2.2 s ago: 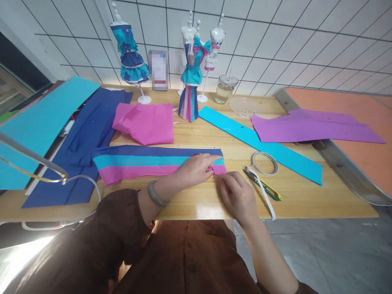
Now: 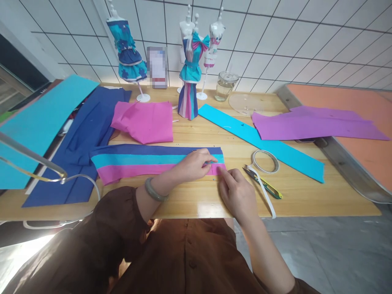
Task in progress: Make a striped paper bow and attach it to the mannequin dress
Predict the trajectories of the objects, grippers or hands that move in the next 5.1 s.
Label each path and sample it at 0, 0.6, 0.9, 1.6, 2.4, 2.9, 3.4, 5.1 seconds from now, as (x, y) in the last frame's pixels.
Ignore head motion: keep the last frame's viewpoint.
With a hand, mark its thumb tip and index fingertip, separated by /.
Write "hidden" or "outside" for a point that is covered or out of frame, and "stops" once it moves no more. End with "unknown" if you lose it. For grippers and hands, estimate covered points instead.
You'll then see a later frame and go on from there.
black and yellow thread snips: (264, 183) (264, 183) (264, 183) (264, 183) (264, 183) (264, 183) (261, 176) (268, 194)
left hand: (210, 164)/(219, 164) (209, 166)/(212, 171) (208, 166)/(213, 171) (203, 157)/(215, 151) (201, 152)/(205, 145) (201, 155)/(199, 155) (204, 155)/(204, 155) (255, 165)/(260, 166)
right hand: (224, 179)/(219, 169) (221, 181)/(215, 172) (221, 181)/(215, 173) (221, 180)/(213, 170) (234, 170)/(227, 159) (256, 169)/(256, 158) (263, 183)/(265, 173) (279, 205)/(270, 195)

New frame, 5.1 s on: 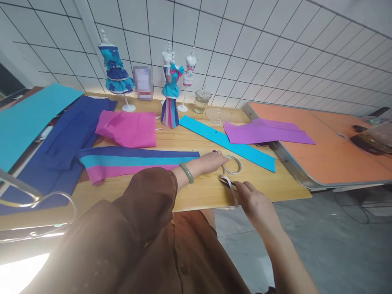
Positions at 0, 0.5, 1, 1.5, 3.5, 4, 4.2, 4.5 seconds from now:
black and yellow thread snips: (232, 185) (262, 203) (251, 183) (244, 179) (245, 165) (244, 165) (243, 166) (246, 175)
white strip of tape backing: (233, 193) (233, 193) (243, 193) (233, 182) hidden hidden hidden hidden
left hand: (224, 164)/(228, 165) (226, 160)/(230, 160) (241, 186)/(241, 187) (240, 189)/(244, 195) unknown
right hand: (240, 193)/(235, 186) (267, 208)/(263, 205) (246, 186)/(248, 183) (239, 183)/(241, 179) (243, 169)/(247, 164) unknown

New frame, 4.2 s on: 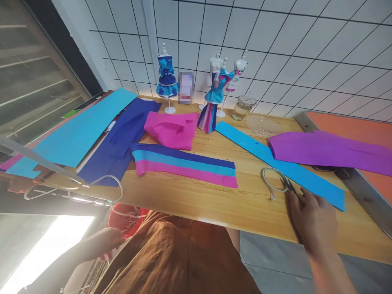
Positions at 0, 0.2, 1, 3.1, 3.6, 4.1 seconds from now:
navy, turquoise and pink striped paper strip: (184, 164) (184, 164) (181, 166) (254, 191) (254, 194) (257, 169)
black and yellow thread snips: (295, 191) (299, 202) stops
right hand: (292, 196)/(295, 187) (270, 187)/(270, 178) (228, 167)/(231, 169) unknown

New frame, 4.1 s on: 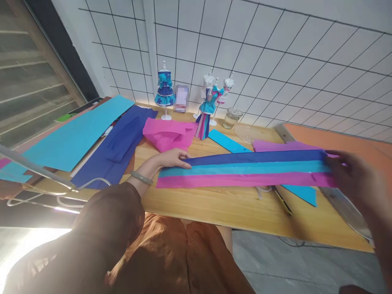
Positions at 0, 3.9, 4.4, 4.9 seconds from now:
navy, turquoise and pink striped paper strip: (245, 169) (213, 160) stops
black and yellow thread snips: (283, 201) (283, 201) (283, 201) (290, 194)
left hand: (191, 168)/(193, 164) (190, 160)/(192, 159) (189, 160)/(190, 157) (180, 161)/(175, 165)

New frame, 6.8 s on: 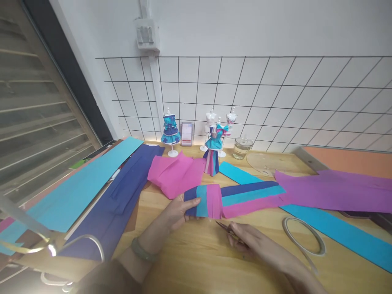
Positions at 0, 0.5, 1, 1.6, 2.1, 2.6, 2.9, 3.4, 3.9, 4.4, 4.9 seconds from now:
black and yellow thread snips: (233, 234) (229, 236) (232, 240) (230, 239) (229, 240) (229, 241) (229, 241) (225, 236) hidden hidden hidden
left hand: (201, 199)/(204, 195) (211, 212)/(211, 202) (213, 213)/(213, 202) (214, 216)/(217, 206) (215, 217)/(216, 206) (214, 216)/(216, 206) (214, 215)/(215, 203) (215, 214)/(217, 206) (218, 219)/(219, 208) (221, 225)/(223, 212) (221, 224)/(223, 212)
right hand: (233, 224)/(235, 248) (232, 233)/(232, 253) (233, 235)/(232, 255) (230, 237)/(230, 254) (229, 239)/(232, 256) (230, 240)/(232, 256) (230, 240)/(231, 257) (226, 235)/(228, 254) (223, 236)/(225, 252) (223, 239)/(227, 255) (222, 239)/(227, 255)

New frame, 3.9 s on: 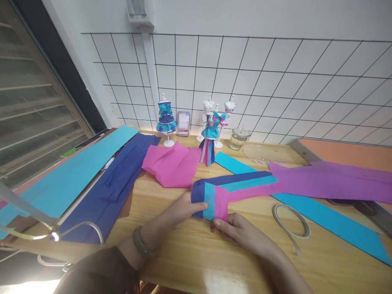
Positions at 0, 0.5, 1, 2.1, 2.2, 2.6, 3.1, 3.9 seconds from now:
navy, turquoise and pink striped paper strip: (231, 188) (230, 188) (230, 188) (223, 189) (221, 189) (213, 190) stops
black and yellow thread snips: hidden hidden hidden (229, 217) (229, 217) (229, 217) (225, 222) (219, 219)
left hand: (211, 206)/(213, 195) (213, 211)/(216, 200) (213, 211)/(216, 200) (194, 206)/(197, 198) (191, 208)/(194, 197) (173, 178)/(166, 176) (206, 206)/(208, 207) (203, 200)/(208, 201)
right hand: (215, 221)/(216, 236) (214, 224)/(217, 238) (213, 224)/(217, 238) (228, 207)/(221, 224) (229, 206)/(222, 223) (229, 204)/(221, 221) (221, 204)/(213, 222) (216, 206)/(212, 222)

